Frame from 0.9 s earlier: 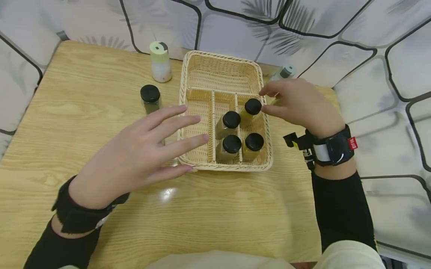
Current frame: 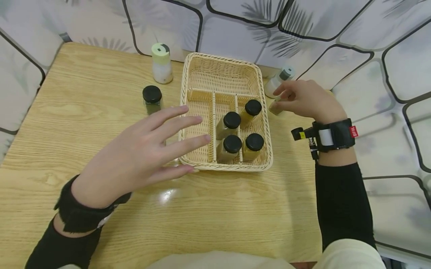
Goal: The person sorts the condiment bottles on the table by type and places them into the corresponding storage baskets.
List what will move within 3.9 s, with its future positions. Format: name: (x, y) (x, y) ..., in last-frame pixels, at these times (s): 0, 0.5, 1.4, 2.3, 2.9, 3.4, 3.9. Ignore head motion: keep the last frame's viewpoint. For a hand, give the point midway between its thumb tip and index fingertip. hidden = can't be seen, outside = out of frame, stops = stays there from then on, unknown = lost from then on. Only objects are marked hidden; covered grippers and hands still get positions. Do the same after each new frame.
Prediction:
right hand: (271, 102) (275, 100) (279, 96) (284, 95) stops

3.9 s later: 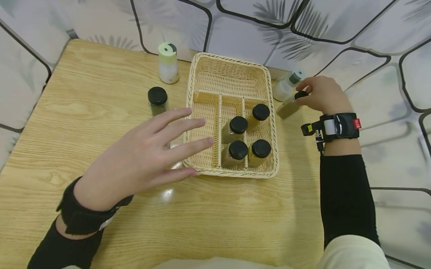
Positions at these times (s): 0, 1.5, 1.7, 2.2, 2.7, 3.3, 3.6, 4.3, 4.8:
black-lidded jar of beige spice: (292, 105) (290, 104) (290, 105) (290, 107) (292, 108) (299, 103) (299, 101) (288, 90) (271, 88)
right hand: (295, 96) (292, 96) (291, 97) (292, 99) (294, 99) (301, 91) (301, 88) (291, 78) (275, 75)

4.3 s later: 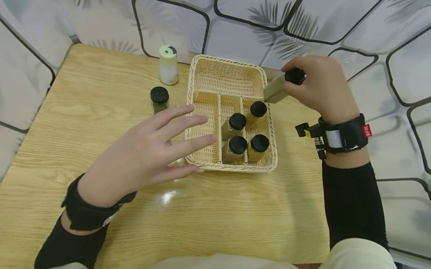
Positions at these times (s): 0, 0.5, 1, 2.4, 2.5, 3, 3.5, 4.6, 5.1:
black-lidded jar of beige spice: (283, 85) (269, 83) (259, 85) (239, 95) (239, 95) (236, 98) (235, 101) (232, 103) (231, 106)
right hand: (285, 76) (270, 74) (260, 74) (237, 87) (237, 88) (234, 90) (233, 93) (228, 96) (227, 102)

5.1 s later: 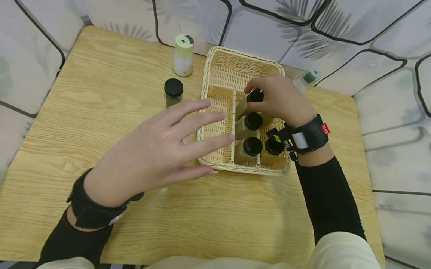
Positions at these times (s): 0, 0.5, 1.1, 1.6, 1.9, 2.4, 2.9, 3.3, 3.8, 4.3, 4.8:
left hand: (223, 156) (223, 155) (219, 152) (200, 133) (192, 134) (193, 139) (189, 135) (188, 134) (187, 134) (184, 138) (187, 140)
right hand: (245, 100) (245, 101) (244, 102) (246, 99) (252, 98) (264, 100) (270, 101) (270, 103) stops

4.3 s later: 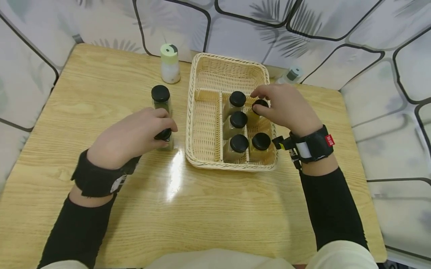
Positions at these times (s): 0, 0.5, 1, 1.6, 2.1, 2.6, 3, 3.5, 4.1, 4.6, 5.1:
black-lidded jar of green herbs: (164, 139) (168, 139) (172, 139) (174, 137) (177, 135) (181, 133) (187, 134) (202, 138) (218, 147) (216, 149) (213, 150)
left hand: (171, 139) (174, 141) (179, 138) (181, 137) (186, 136) (190, 133) (197, 133) (213, 139) (228, 147) (226, 147) (224, 148)
right hand: (253, 101) (254, 101) (254, 101) (254, 102) (255, 101) (258, 102) (260, 102) (262, 101) (268, 105) stops

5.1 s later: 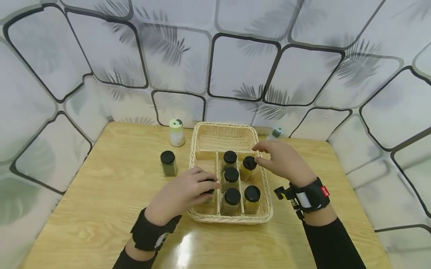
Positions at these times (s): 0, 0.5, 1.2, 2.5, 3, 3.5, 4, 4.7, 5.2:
left hand: (216, 192) (215, 194) (218, 198) (221, 200) (211, 189) (182, 172) (172, 162) (175, 157) (176, 158)
right hand: (253, 154) (260, 155) (266, 159) (266, 162) (268, 162) (267, 162) (269, 164) (272, 168) (274, 169)

